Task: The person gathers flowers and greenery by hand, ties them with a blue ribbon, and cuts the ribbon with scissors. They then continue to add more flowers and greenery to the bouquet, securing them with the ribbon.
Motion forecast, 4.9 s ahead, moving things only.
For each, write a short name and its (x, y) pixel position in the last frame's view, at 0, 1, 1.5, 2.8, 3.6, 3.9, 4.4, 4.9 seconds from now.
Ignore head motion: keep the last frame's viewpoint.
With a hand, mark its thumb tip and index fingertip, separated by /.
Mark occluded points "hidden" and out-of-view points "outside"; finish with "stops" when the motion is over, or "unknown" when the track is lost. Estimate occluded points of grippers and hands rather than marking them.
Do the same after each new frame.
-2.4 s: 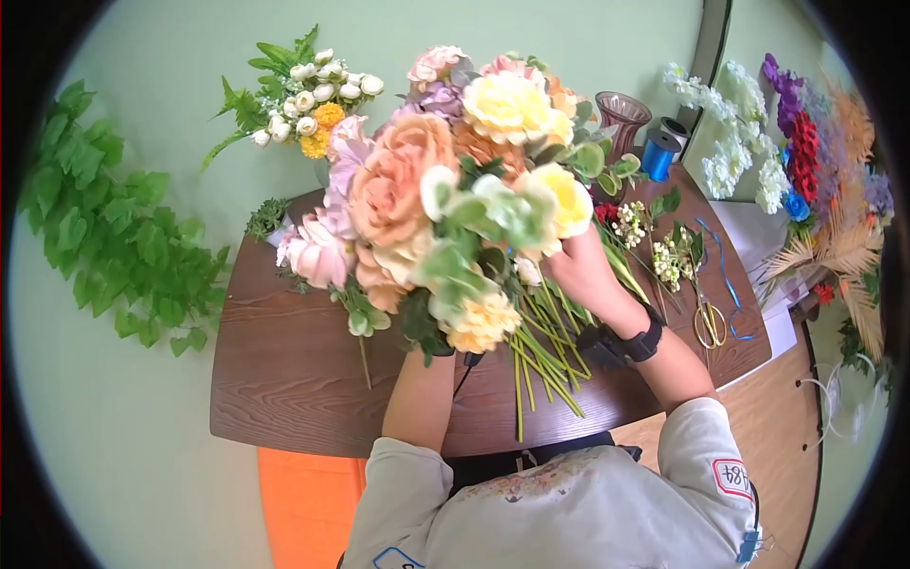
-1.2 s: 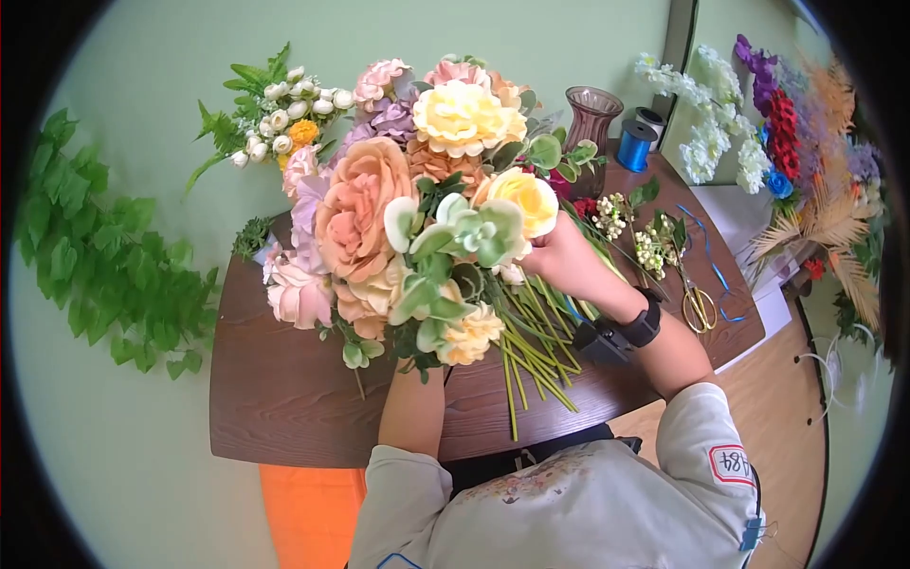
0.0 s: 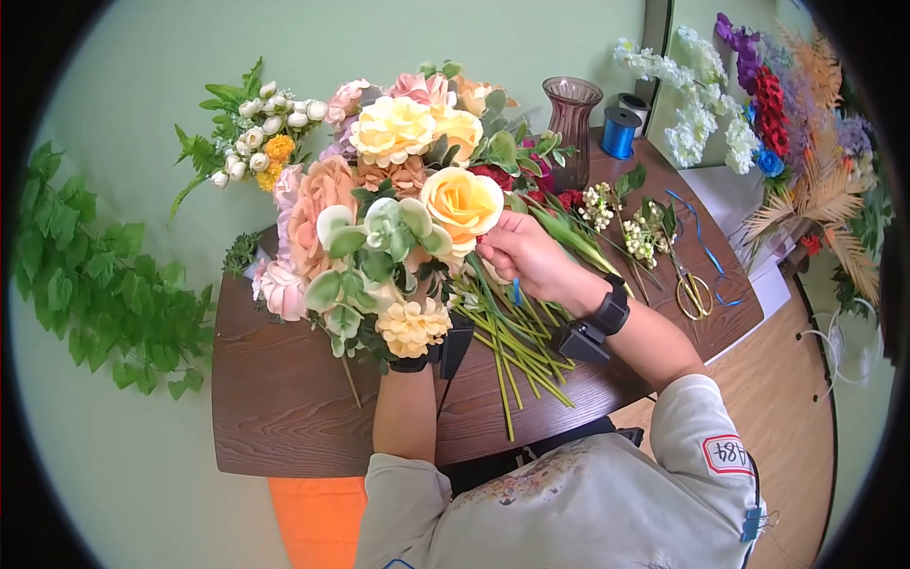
large peach, yellow and lilac bouquet: (405, 213) (420, 202) (412, 208) (402, 203) (418, 206) (418, 206) (408, 200) (414, 208)
blue ribbon piece: (516, 290) hidden hidden (529, 250) hidden hidden hidden hidden
left hand: (414, 244)/(416, 234) (464, 241)/(466, 231) (470, 232)/(472, 224) (462, 228)/(465, 218) (451, 227)/(451, 218) (447, 239)/(454, 231) (476, 241)/(481, 229) (476, 239)/(472, 214)
right hand: (478, 231)/(475, 239) (504, 221)/(492, 215) (502, 208)/(509, 224) (501, 247)/(501, 232) (510, 208)/(510, 190) (507, 216)/(508, 211) (500, 221)/(504, 226) (503, 232)/(510, 219)

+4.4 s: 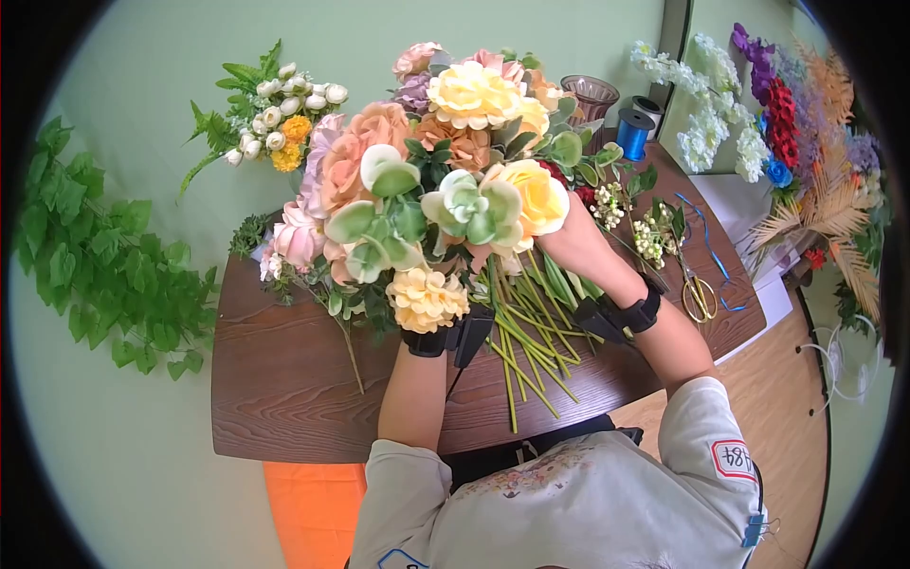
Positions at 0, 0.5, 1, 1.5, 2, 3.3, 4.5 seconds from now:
left hand: (492, 229)/(496, 219) (491, 228)/(488, 203) (486, 228)/(471, 199) (491, 228)/(467, 189) (480, 237)/(463, 201) (485, 236)/(461, 203) (481, 231)/(478, 194)
right hand: (518, 210)/(520, 216) (520, 222)/(527, 209) (520, 229)/(536, 219) (523, 238)/(531, 225) (515, 232)/(524, 212) (525, 226)/(532, 217) (524, 214)/(517, 206)

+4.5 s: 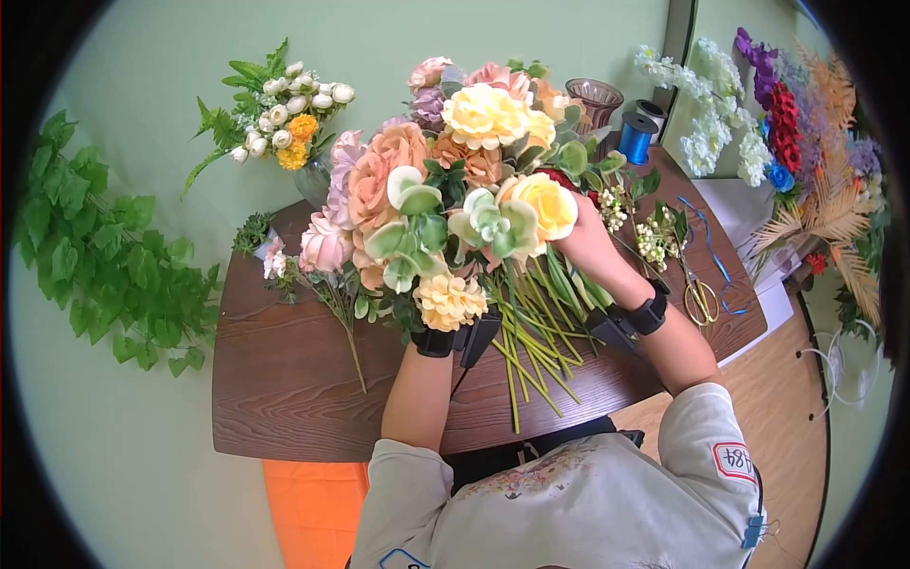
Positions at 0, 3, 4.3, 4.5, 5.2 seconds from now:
large peach, yellow and lilac bouquet: (448, 192) (451, 178) (450, 204) (469, 205) (500, 211)
left hand: (487, 231)/(484, 194) (519, 222)/(502, 186) (506, 234)/(490, 209) (505, 229)/(491, 204) (515, 224)/(503, 203)
right hand: (530, 215)/(522, 207) (536, 240)/(532, 221) (536, 282)/(532, 271) (552, 247)/(544, 231) (559, 234)/(548, 213)

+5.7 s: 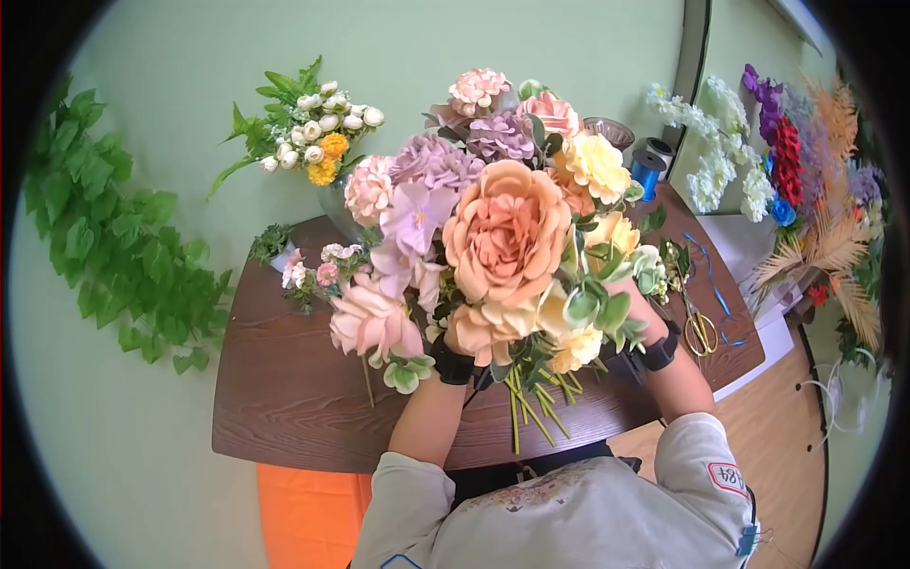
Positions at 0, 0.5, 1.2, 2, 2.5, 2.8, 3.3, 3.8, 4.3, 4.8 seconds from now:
large peach, yellow and lilac bouquet: (498, 235) (489, 228) (480, 236) (428, 225) (529, 36) (569, 28) (597, 76) (591, 83) (594, 91) (594, 106)
blue ribbon piece: hidden hidden hidden (531, 238) (635, 80) hidden hidden hidden hidden hidden
left hand: (510, 261)/(500, 244) (496, 256)/(487, 243) (481, 243)/(474, 231) (480, 250)/(477, 268) (553, 76)/(557, 67) (575, 54)/(580, 42) (594, 98)/(596, 79) (588, 117)/(587, 95) (593, 140)/(589, 114) (593, 140)/(589, 123)
right hand: (573, 259)/(575, 229) (558, 293)/(556, 261) (547, 262)/(551, 241) (518, 309)/(501, 258) (594, 96)/(591, 84) (605, 67)/(605, 55) (607, 100)/(603, 84) (628, 139)/(618, 124) (616, 120)/(622, 103) (612, 130)/(614, 118)

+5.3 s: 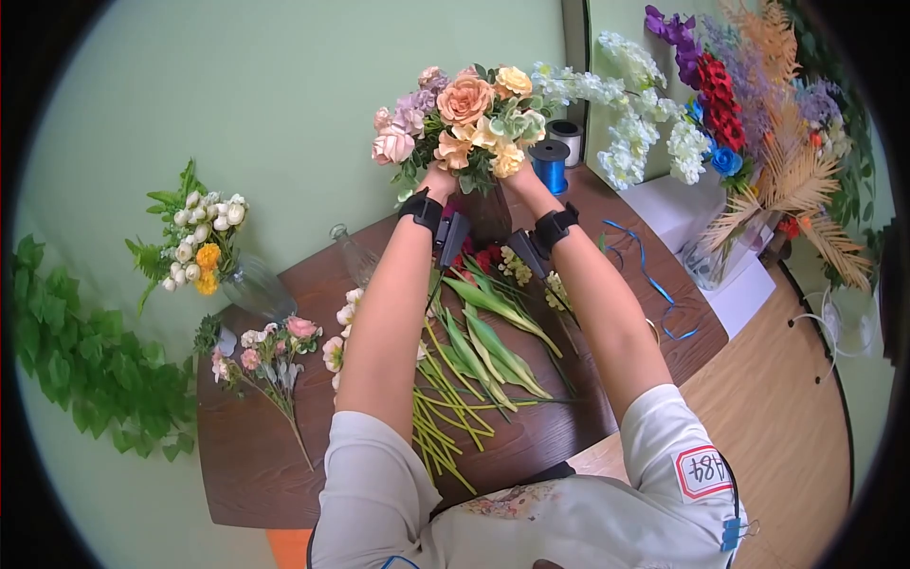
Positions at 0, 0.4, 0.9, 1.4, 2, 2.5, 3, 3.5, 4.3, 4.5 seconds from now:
left hand: (460, 161)/(462, 151) (480, 162)/(472, 151) (472, 165)/(471, 157) (456, 163)/(460, 153) (459, 161)/(461, 148) (459, 155)/(457, 140) (447, 178)/(446, 160) (403, 269)/(405, 253) (290, 428)/(278, 435) (300, 416)/(290, 427)
right hand: (478, 157)/(487, 133) (477, 137)/(482, 128) (474, 151)/(475, 139) (495, 149)/(490, 141) (499, 149)/(494, 140) (495, 144)/(489, 136) (497, 151)/(497, 137) (528, 199)/(529, 195) (373, 383)/(388, 376) (360, 401)/(379, 395)

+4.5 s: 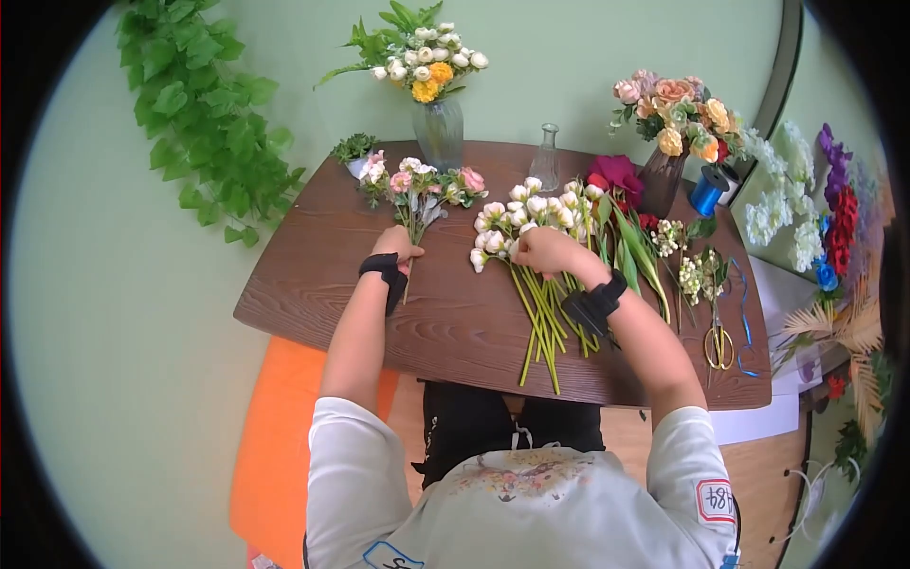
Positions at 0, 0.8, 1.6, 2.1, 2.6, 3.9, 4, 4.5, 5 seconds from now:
pink and white flower bunch: (419, 193) (486, 132) (428, 114) (449, 123) (465, 139) (469, 130) (459, 122) (468, 124) (481, 117)
white ranunculus stem: hidden hidden hidden (555, 241) (548, 220) (495, 171) (481, 163) (495, 167) (508, 136)
white ranunculus stem: hidden hidden hidden hidden hidden hidden hidden (578, 236) (586, 169)
left hand: (423, 252)/(405, 257) (489, 206)/(483, 204) (476, 184)/(467, 192) (492, 202)/(484, 204) (504, 209)/(491, 219) (526, 213)/(523, 210) (518, 207)/(516, 207) (529, 209)/(528, 205) (540, 201)/(535, 191)
right hand: (517, 256)/(532, 262) (486, 202)/(490, 179) (606, 235)/(604, 225) (558, 292)/(569, 290) (554, 237)/(562, 241) (521, 190)/(530, 182) (539, 190)/(544, 181) (575, 267)/(586, 268) (568, 229)/(577, 227)

